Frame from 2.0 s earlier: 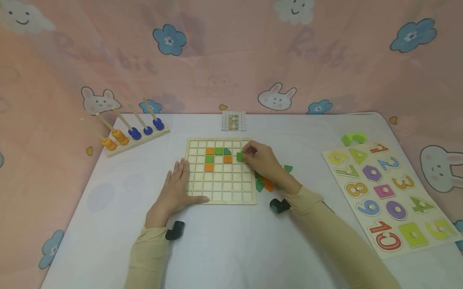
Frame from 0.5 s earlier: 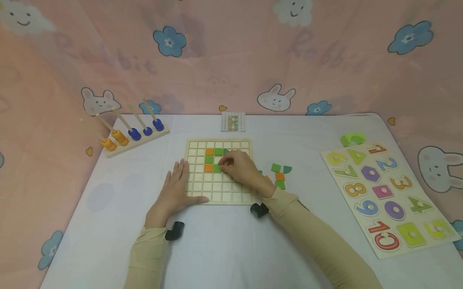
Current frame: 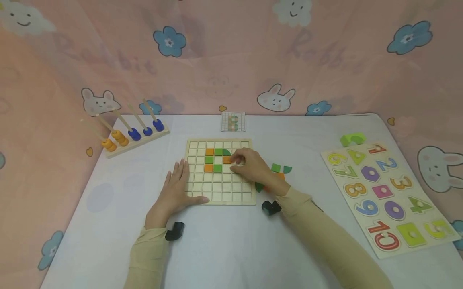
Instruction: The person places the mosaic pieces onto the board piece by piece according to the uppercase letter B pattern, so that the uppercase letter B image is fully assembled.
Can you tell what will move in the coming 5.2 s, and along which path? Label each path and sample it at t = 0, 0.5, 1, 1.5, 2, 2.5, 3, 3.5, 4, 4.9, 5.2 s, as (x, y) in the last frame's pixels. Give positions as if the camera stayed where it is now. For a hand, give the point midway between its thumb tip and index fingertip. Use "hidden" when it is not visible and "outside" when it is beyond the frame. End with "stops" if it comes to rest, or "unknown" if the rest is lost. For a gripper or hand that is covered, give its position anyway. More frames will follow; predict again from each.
teal quarter-circle tile: (287, 169) (287, 169) (287, 169) (282, 165) (276, 163) (268, 159) (250, 160) (230, 168) stops
right hand: (237, 165) (263, 164) (284, 167) (286, 163) (281, 164) (270, 160) (252, 161) (237, 166) (233, 167) (251, 163) (266, 163)

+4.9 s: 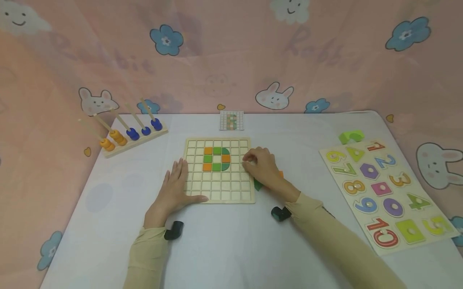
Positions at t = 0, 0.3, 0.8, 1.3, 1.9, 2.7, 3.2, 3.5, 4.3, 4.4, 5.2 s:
green square tile: (270, 167) (270, 167) (270, 167) (269, 169) (248, 161) (212, 172) (207, 175) stops
right hand: (249, 162) (265, 161) (273, 165) (273, 168) (252, 162) (220, 172) (215, 174) (215, 174) (247, 163) (251, 163) (269, 175)

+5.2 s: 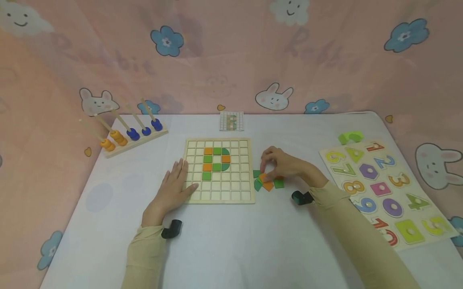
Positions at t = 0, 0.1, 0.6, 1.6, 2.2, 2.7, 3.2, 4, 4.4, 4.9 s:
orange square tile: (263, 177) (263, 176) (262, 161) (220, 170) (215, 176) stops
right hand: (269, 176) (268, 175) (266, 161) (229, 169) (224, 174) (223, 177) (241, 176) (264, 180) (267, 179) (263, 176)

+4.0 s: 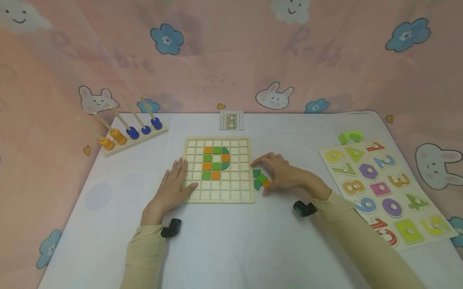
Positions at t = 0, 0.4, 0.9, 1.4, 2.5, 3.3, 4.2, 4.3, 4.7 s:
teal quarter-circle tile: (257, 173) (257, 173) (257, 174) (257, 176) (239, 168) (224, 175) stops
right hand: (264, 179) (267, 179) (263, 176) (261, 176) (243, 171) (233, 176) (251, 174) (257, 174) (281, 177)

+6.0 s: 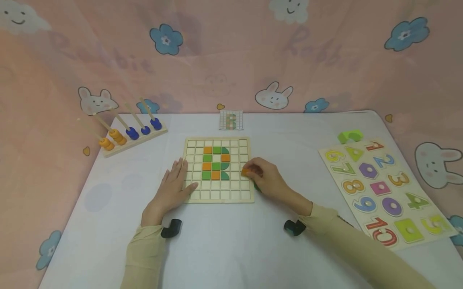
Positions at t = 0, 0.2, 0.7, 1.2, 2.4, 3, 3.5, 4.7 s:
orange square tile: (247, 172) (234, 176) (209, 184) (205, 184) stops
green square tile: (265, 178) (265, 178) (265, 178) (265, 178) (265, 178) (264, 179) (255, 173) (224, 184)
right hand: (252, 172) (240, 177) (218, 182) (214, 183) (269, 178) (272, 183) (264, 173) (234, 183)

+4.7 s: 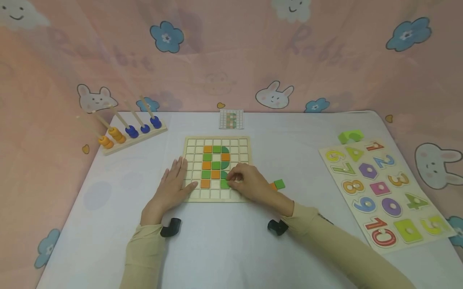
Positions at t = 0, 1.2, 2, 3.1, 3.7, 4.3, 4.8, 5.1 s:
green square tile: (279, 184) (279, 184) (275, 183) (226, 184) (206, 190) (204, 193) stops
right hand: (234, 182) (273, 183) (276, 184) (234, 185) (216, 191) (214, 191) (230, 185) (250, 175)

